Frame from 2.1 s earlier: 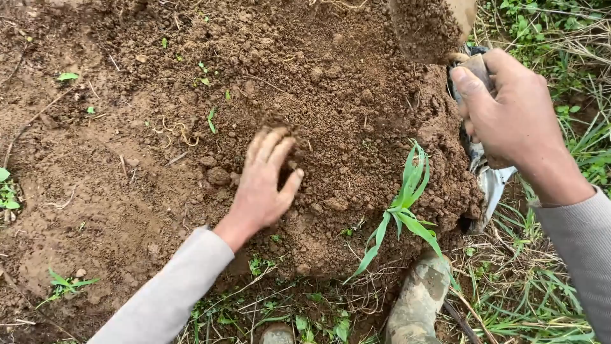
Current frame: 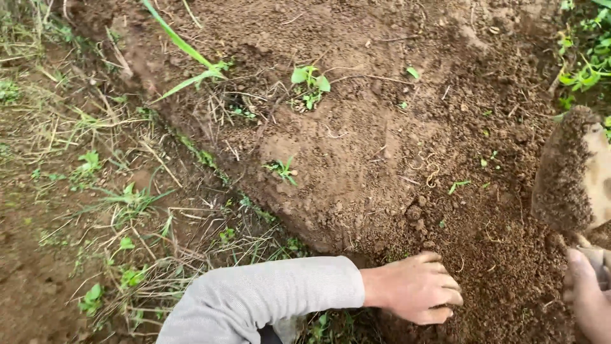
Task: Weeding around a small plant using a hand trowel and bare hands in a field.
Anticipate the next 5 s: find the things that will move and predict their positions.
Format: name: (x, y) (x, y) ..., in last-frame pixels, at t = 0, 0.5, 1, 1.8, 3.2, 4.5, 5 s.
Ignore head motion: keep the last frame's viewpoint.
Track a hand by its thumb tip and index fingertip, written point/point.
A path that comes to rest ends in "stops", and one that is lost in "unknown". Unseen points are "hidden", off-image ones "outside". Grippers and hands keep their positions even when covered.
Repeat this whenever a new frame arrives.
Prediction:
hand trowel with wooden handle: (575, 196) (532, 296) outside hidden outside outside outside
left hand: (451, 314)/(460, 304) outside/(239, 325) outside outside outside outside outside

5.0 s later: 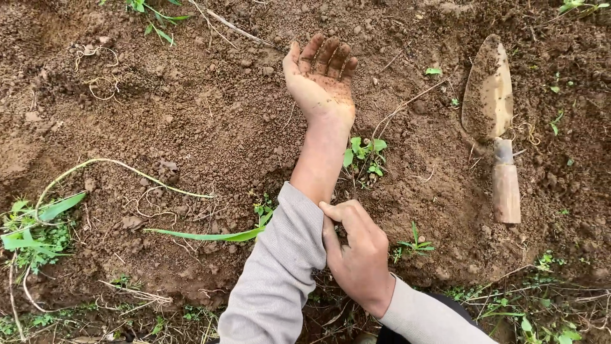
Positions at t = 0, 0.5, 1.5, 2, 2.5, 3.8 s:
hand trowel with wooden handle: (493, 124) (493, 124) (508, 120) (505, 138) (502, 140) outside
small broad-leaved weed: (364, 152) (364, 152) (389, 154) (341, 336) stops
thin brown twig: (357, 194) (357, 194) (357, 194) (357, 194) (368, 250) hidden
left hand: (294, 47)/(319, 36) (324, 47)/(331, 47) (387, 160)/(385, 164) (366, 251)/(370, 221) (364, 220)/(370, 221) (254, 237)/(248, 218)
right hand: (325, 217)/(322, 209) (471, 113)/(521, 59) (484, 139)/(498, 147) (480, 143)/(497, 149) (479, 143)/(494, 151) (458, 176)/(462, 196)

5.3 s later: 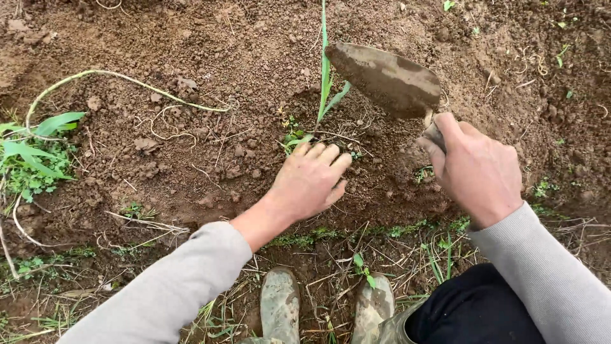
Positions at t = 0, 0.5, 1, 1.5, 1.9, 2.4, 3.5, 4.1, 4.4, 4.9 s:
hand trowel with wooden handle: (406, 96) (477, 76) (481, 6) outside (351, 19) outside outside (383, 20) (448, 9) (422, 37)
left hand: (345, 184)/(350, 159) (358, 162)/(359, 163) (329, 257)/(336, 236) (222, 82)/(238, 40) (262, 74)/(267, 23) (275, 84)/(251, 39) (273, 70)/(238, 27) (285, 34)/(269, 15) (359, 100)/(366, 82) (276, 145)/(278, 127)
right hand: (421, 136)/(441, 136) (480, 129)/(505, 127) (474, 49)/(484, 57) (417, 18)/(424, 20) (353, 72)/(365, 72) (387, 13)/(398, 15) outside/(361, 3) (397, 69)/(410, 80) (454, 57)/(477, 71) (438, 86)/(458, 94)

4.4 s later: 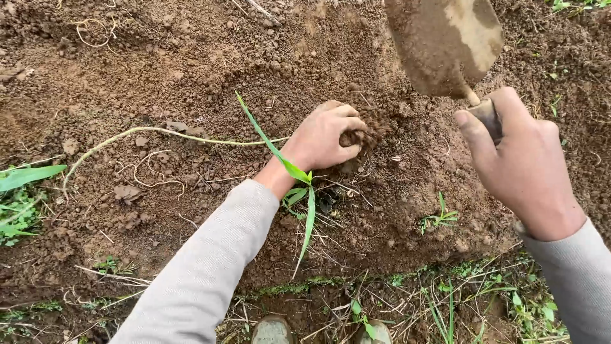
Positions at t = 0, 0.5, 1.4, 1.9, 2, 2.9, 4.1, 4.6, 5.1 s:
hand trowel with wooden handle: (455, 69) (429, 95) (414, 101) (478, 55) (471, 55) (470, 73) (467, 109) (447, 105) (407, 98)
left hand: (358, 147)/(365, 128) (270, 194)/(272, 174) (325, 262)/(325, 223) (354, 269)/(360, 240) (358, 266)/(371, 236) (369, 253)/(380, 223) (342, 232)/(360, 217) (348, 268)/(356, 217) (305, 265)/(303, 248)
right hand: (462, 117)/(486, 134) (443, 143)/(465, 152) (428, 144)/(443, 158) (471, 83)/(486, 90) (461, 86)/(469, 90) (459, 111)/(472, 112) (460, 144)/(465, 150) (448, 143)/(453, 146) (412, 137)/(423, 137)

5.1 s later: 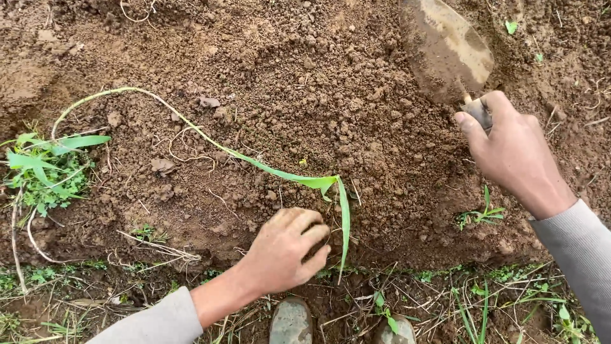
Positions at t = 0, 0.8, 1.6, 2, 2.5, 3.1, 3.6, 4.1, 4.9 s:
hand trowel with wooden handle: (456, 75) (376, 10) outside (344, 72) (427, 52) (418, 75) (447, 76) (447, 76) (530, 150)
left hand: (330, 250)/(330, 233) (291, 137)/(280, 100) (286, 140)/(277, 112) (281, 139)/(274, 121) (296, 99)/(278, 67) (306, 167)/(311, 132) (305, 172)/(306, 138) (222, 280)/(214, 249) outside
right hand: (459, 120)/(471, 121) (367, 37)/(374, 46) (366, 34)/(380, 38) (358, 135)/(370, 137) (423, 93)/(427, 95) (418, 131)/(426, 128) (608, 52)/(599, 41) unknown

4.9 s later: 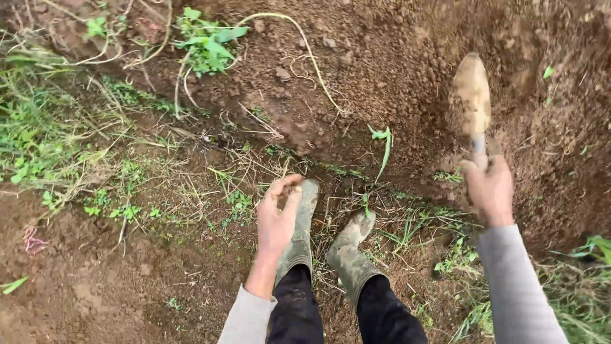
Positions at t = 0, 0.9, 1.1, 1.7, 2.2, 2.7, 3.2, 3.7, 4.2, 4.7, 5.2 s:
hand trowel with wooden handle: (474, 117) (36, 218) outside outside outside outside (254, 45) (272, 6) outside (245, 92) (212, 33)
left hand: (298, 193)/(300, 177) outside outside outside outside outside (20, 66)/(42, 63) (169, 84)/(152, 45) (182, 75)/(155, 19) (164, 124)/(161, 124) (177, 90)/(169, 71)
right hand: (461, 164)/(470, 164) (58, 312)/(64, 290) (32, 316)/(30, 329) outside outside outside (214, 96)/(209, 100) (250, 38)/(247, 43) outside (260, 129)/(262, 111) (230, 70)/(231, 56)

